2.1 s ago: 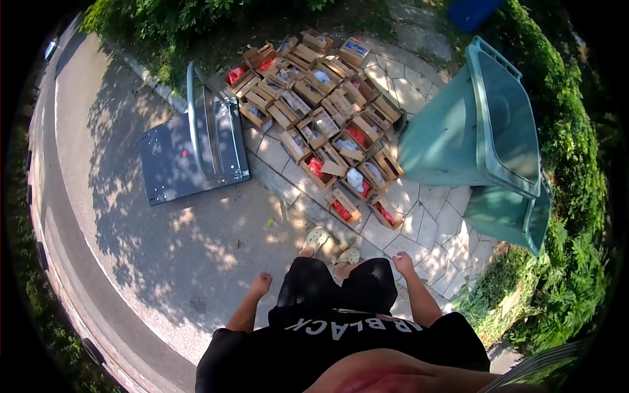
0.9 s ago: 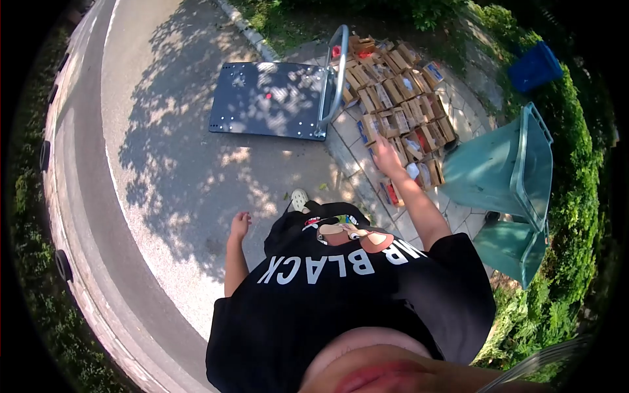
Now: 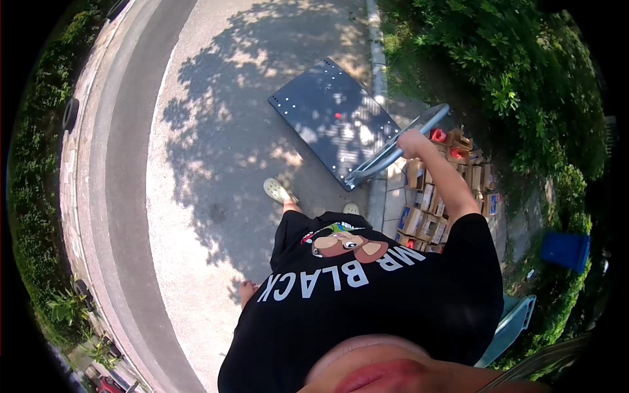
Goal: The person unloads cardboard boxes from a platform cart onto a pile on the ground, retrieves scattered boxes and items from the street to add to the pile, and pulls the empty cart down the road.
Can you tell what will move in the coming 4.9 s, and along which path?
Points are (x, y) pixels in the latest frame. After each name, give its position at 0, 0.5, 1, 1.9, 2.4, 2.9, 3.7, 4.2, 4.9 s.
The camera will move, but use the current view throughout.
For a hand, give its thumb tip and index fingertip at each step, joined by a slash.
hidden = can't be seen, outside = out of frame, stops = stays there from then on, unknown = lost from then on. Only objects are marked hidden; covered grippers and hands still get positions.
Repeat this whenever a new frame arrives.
blue platform cart with metal handle: (342, 122) (244, 88) (196, 53) (162, 35) (161, 17) outside outside outside outside
left hand: (250, 279)/(252, 278) (165, 235)/(167, 235) (50, 102)/(45, 95) (65, 49)/(66, 45) (119, 19)/(121, 19) outside outside outside outside
right hand: (405, 153)/(406, 151) (278, 108)/(283, 103) (190, 62)/(200, 57) (153, 44)/(162, 44) (146, 27)/(149, 29) outside outside outside outside

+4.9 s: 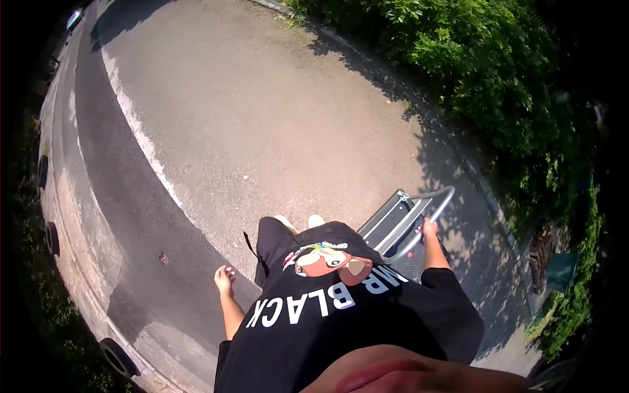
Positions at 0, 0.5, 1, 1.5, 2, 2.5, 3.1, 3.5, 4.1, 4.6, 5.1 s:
blue platform cart with metal handle: (404, 236) (313, 128) (238, 61) (196, 24) (168, 14) (151, 5) (138, 0) outside outside outside outside
left hand: (224, 268)/(227, 265) (169, 194)/(172, 197) (137, 122)/(140, 126) (109, 86)/(111, 88) (109, 55)/(110, 57) (105, 56)/(107, 58) (106, 25)/(107, 27) (104, 32)/(104, 33) (108, 5)/(108, 5) outside outside
right hand: (425, 216)/(425, 221) (333, 106)/(334, 112) (252, 42)/(256, 47) (200, 14)/(203, 17) (174, 2)/(177, 4) outside outside outside outside outside outside

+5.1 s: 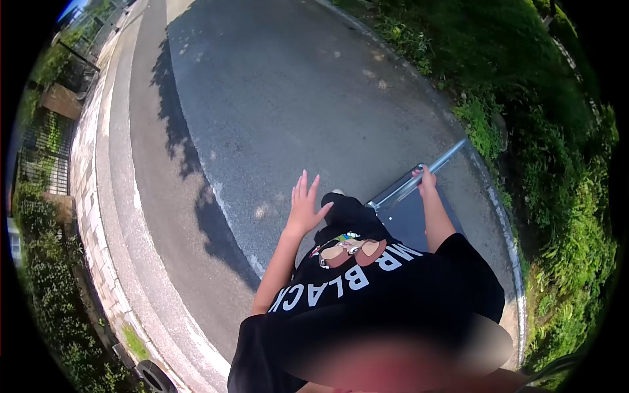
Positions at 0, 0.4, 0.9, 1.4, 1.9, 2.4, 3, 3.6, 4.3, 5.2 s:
blue platform cart with metal handle: (408, 214) (356, 125) (288, 51) (244, 13) outside outside outside outside outside outside
left hand: (330, 205)/(317, 176) (252, 90)/(246, 73) (206, 37)/(202, 32) (194, 6)/(196, 4) (184, 0)/(186, 1) outside outside outside outside outside
right hand: (421, 166)/(421, 168) (362, 87)/(372, 90) (292, 28)/(299, 30) outside/(259, 0) outside outside outside outside outside outside

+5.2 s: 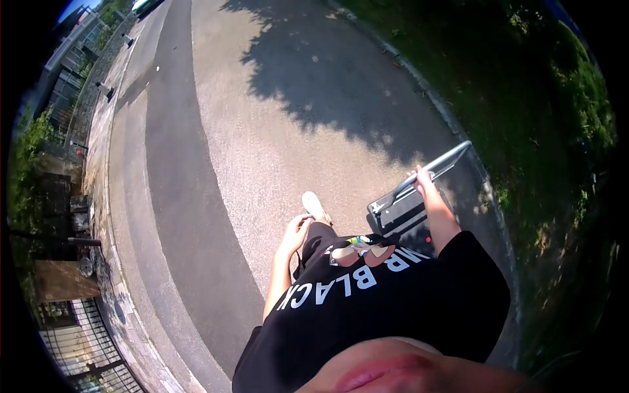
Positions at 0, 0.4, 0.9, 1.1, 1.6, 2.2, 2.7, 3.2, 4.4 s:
blue platform cart with metal handle: (409, 220) (356, 128) (307, 49) (301, 38) (277, 9) outside outside outside outside
left hand: (310, 220)/(311, 216) (270, 94)/(269, 81) (250, 25)/(250, 17) (240, 19)/(240, 15) outside outside outside outside outside
right hand: (418, 164)/(415, 167) (363, 84)/(364, 91) (314, 26)/(316, 31) (308, 17)/(313, 22) outside outside outside outside outside

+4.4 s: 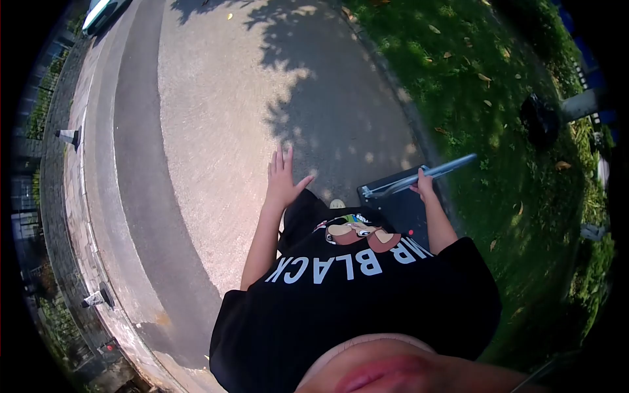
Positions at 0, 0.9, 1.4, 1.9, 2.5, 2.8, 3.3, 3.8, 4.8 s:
blue platform cart with metal handle: (401, 209) (298, 18) outside outside outside outside outside outside outside
left hand: (311, 177)/(290, 147) (223, 0)/outside outside outside outside outside outside outside outside
right hand: (419, 169)/(418, 173) outside/(312, 4) outside outside outside outside outside outside outside

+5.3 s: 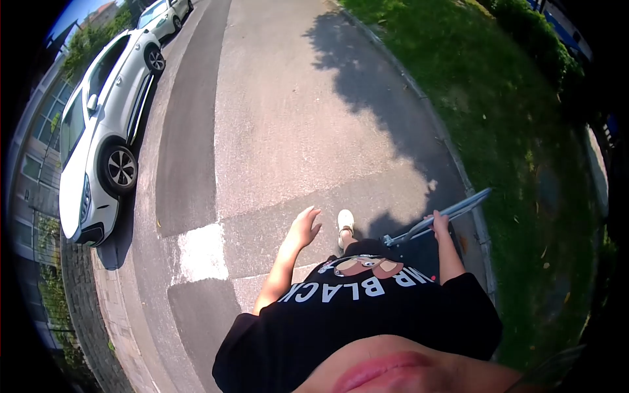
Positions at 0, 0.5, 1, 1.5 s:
blue platform cart with metal handle: (417, 253) (372, 137) (330, 68) (313, 31)
left hand: (321, 225)/(318, 210) (278, 113)/(274, 107) (264, 39)/(264, 37) (263, 14)/(262, 12)
right hand: (435, 210)/(435, 213) (381, 105)/(382, 109) (342, 48)/(341, 51) (322, 18)/(327, 21)

